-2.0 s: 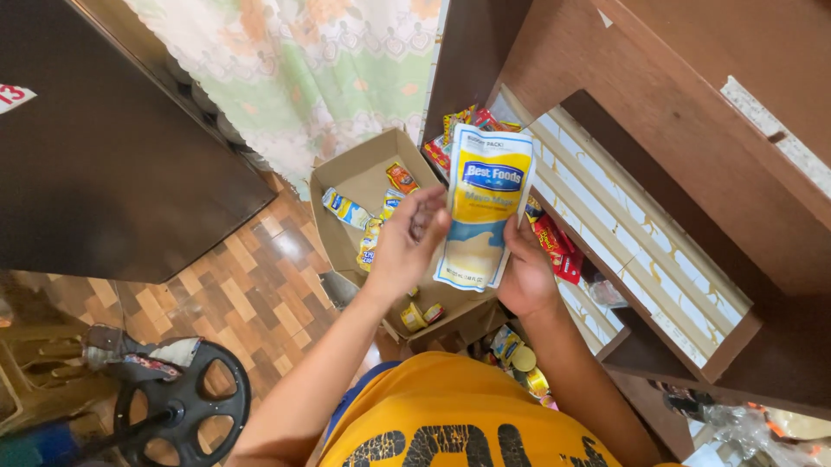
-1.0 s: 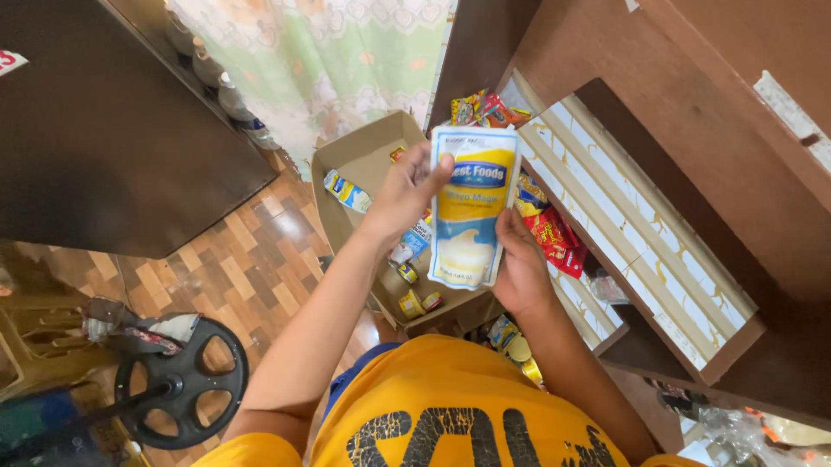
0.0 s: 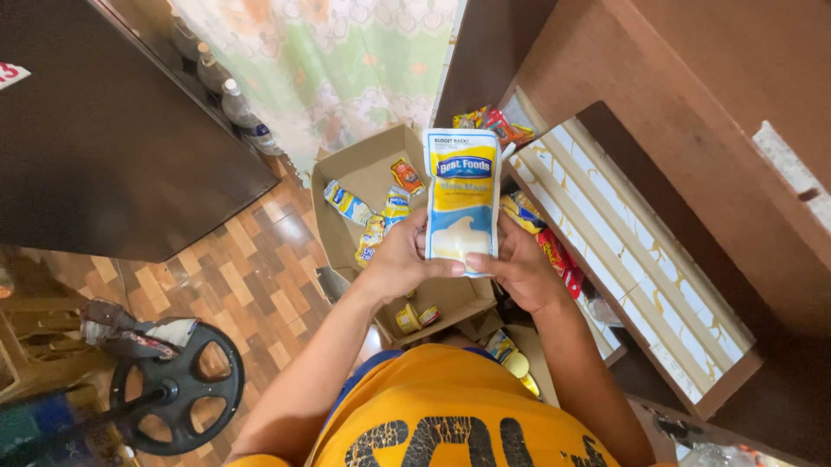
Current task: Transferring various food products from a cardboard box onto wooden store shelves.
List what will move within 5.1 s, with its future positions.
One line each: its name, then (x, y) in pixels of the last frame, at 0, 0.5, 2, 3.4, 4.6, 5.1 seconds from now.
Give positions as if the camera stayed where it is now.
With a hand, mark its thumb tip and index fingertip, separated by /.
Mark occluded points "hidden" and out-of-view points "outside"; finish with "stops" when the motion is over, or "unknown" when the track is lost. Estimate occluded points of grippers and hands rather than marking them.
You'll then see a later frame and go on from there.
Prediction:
Best Foods mayonnaise pouch: (462, 201) (481, 155) (516, 155) outside outside outside
left hand: (462, 268)/(458, 220) (470, 232)/(457, 201) (485, 231)/(477, 189) outside outside outside
right hand: (471, 260)/(470, 207) (479, 222)/(473, 184) (510, 226)/(505, 187) outside outside outside

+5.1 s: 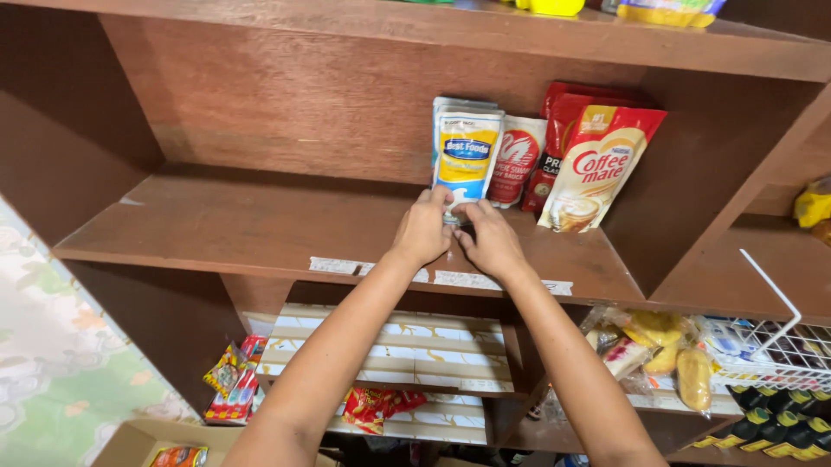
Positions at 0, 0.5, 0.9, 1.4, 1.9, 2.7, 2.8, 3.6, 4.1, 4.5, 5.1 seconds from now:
Best Foods mayonnaise pouch: (464, 166) (492, 186) stops
Best Foods mayonnaise pouch: outside outside outside outside outside outside outside (232, 366) (357, 381) (433, 372) (361, 393)
left hand: (446, 227)/(447, 199) (318, 296)/(298, 281) outside outside outside outside outside (268, 407)/(251, 396) (340, 388)/(297, 370) (434, 414)/(414, 396) (353, 414)/(336, 414)
right hand: (456, 232)/(457, 213) (323, 290)/(313, 283) outside outside outside outside outside (318, 367)/(300, 370) (400, 360)/(361, 382) (451, 379)/(419, 380) (396, 427)/(366, 404)

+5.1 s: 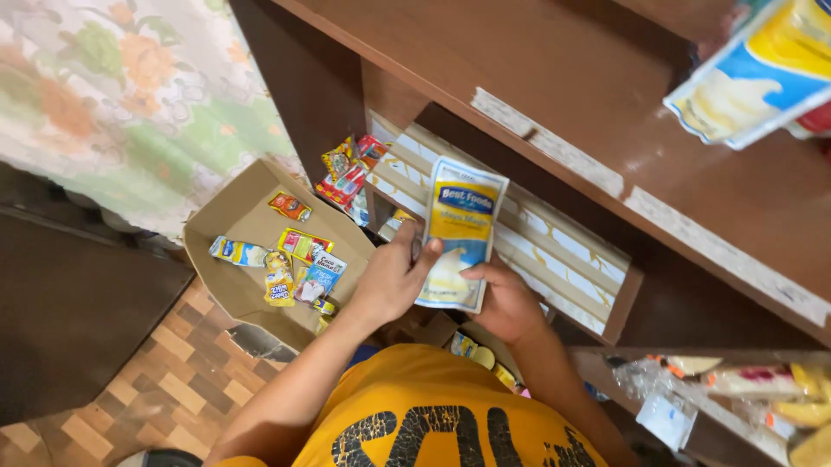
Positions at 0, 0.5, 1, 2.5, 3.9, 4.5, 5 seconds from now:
Best Foods mayonnaise pouch: (461, 233) (359, 217) (304, 220) (317, 153) (826, 43) outside outside
left hand: (439, 242)/(423, 233) (330, 222)/(337, 221) (252, 204)/(281, 229) (340, 235)/(279, 153) (709, 126)/(715, 60) (717, 116)/(719, 60) (662, 160)/(692, 91)
right hand: (468, 273)/(451, 238) (393, 193)/(358, 201) (338, 191)/(319, 197) (357, 219)/(361, 147) (736, 123)/outside (743, 117)/outside (784, 122)/outside

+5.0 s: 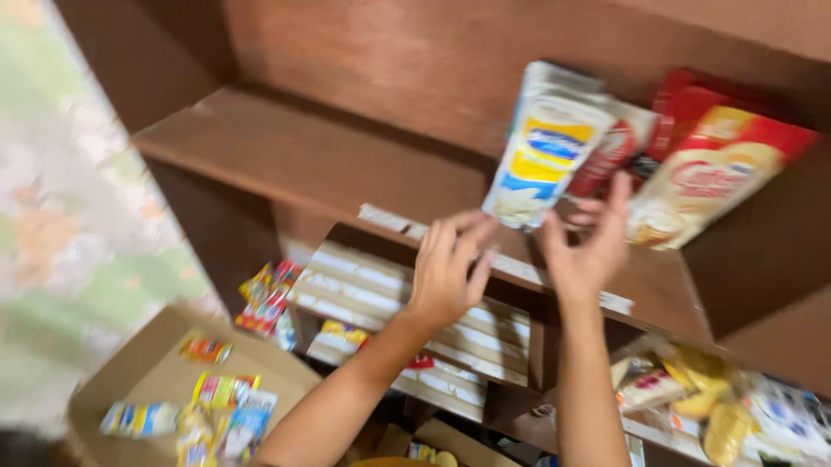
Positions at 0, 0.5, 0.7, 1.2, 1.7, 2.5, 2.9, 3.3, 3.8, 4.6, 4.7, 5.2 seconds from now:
blue Coco Mama coconut cream pouch: (247, 425) (247, 425) (247, 425) outside (153, 462) (153, 462) (153, 462) (163, 455) (160, 438) (78, 378) (95, 395) (59, 404)
small yellow margarine tub: hidden outside outside outside outside (80, 414) stops
left hand: (484, 252)/(478, 207) (267, 402)/(254, 388) (244, 461)/(234, 455) outside outside outside outside (196, 462)/outside (183, 444)/(178, 448) (122, 394)/(94, 367) (137, 413)/(116, 392) (126, 450)/(66, 406)
right hand: (546, 213)/(623, 175) (269, 397)/(256, 383) (261, 448)/(247, 438) (285, 456)/outside (175, 383)/(170, 383) outside (227, 445)/(214, 423) (206, 457)/(198, 434) (216, 431)/(216, 422) (152, 355)/(143, 366) (160, 372)/(152, 381) (133, 391)/(130, 367)

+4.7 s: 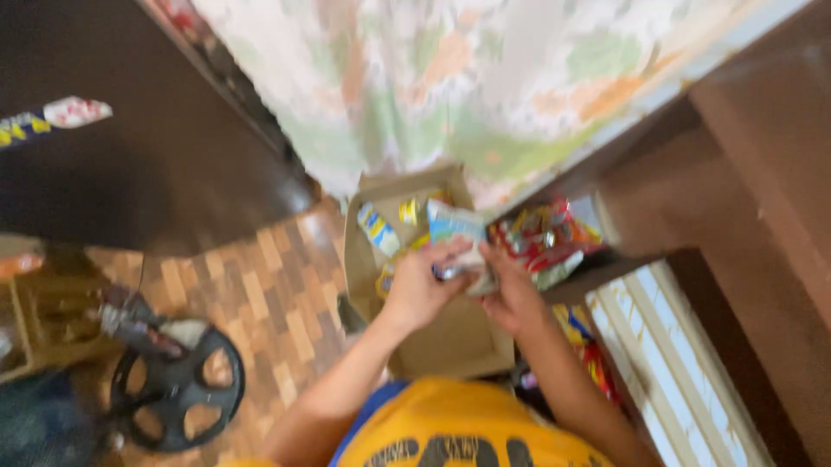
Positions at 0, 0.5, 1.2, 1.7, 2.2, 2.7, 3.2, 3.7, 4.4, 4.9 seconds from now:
blue Coco Mama coconut cream pouch: (458, 243) (469, 261) (480, 249) (487, 263) (487, 266) (497, 248) (492, 257) (489, 271) (489, 262) outside
left hand: (471, 281)/(465, 248) (477, 333)/(461, 256) (461, 255)/(449, 248) (468, 249)/(465, 228) (477, 317)/(488, 280) (477, 310)/(470, 268) (478, 307)/(460, 262) (475, 317)/(473, 277) (488, 341)/(477, 279) outside/(792, 393)
right hand: (486, 248)/(472, 245) (493, 275)/(493, 244) (493, 256)/(496, 230) (504, 266)/(498, 239) (498, 279)/(490, 252) (500, 276)/(511, 229) (517, 259)/(499, 242) (535, 240)/(515, 222) (508, 313)/(515, 264) outside

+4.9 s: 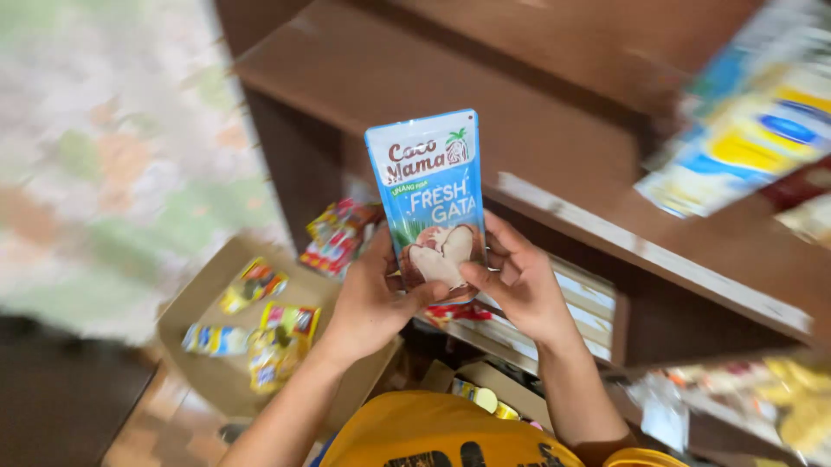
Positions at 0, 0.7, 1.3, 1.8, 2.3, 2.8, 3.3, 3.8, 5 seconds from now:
Best Foods mayonnaise pouch: (216, 340) (216, 340) (216, 340) (216, 340) (216, 340) (216, 340) (216, 340) (216, 340) (256, 339)
blue Coco Mama coconut cream pouch: (432, 208) (759, 151) (738, 131) (746, 124) (754, 127) (747, 129) (779, 139) hidden hidden
left hand: (443, 288)/(425, 228) (679, 210)/(687, 156) (667, 187)/(666, 137) (671, 178)/(674, 124) (671, 190)/(672, 144) (669, 184)/(665, 149) (548, 244)/(548, 218) (336, 305)/(321, 296) (290, 347)/(287, 358)
right hand: (467, 272)/(474, 213) (698, 208)/(755, 166) (688, 184)/(747, 151) (693, 178)/(745, 147) (678, 194)/(742, 151) (674, 192)/(754, 147) (667, 251)/(703, 246) (343, 299)/(338, 279) (298, 338)/(293, 328)

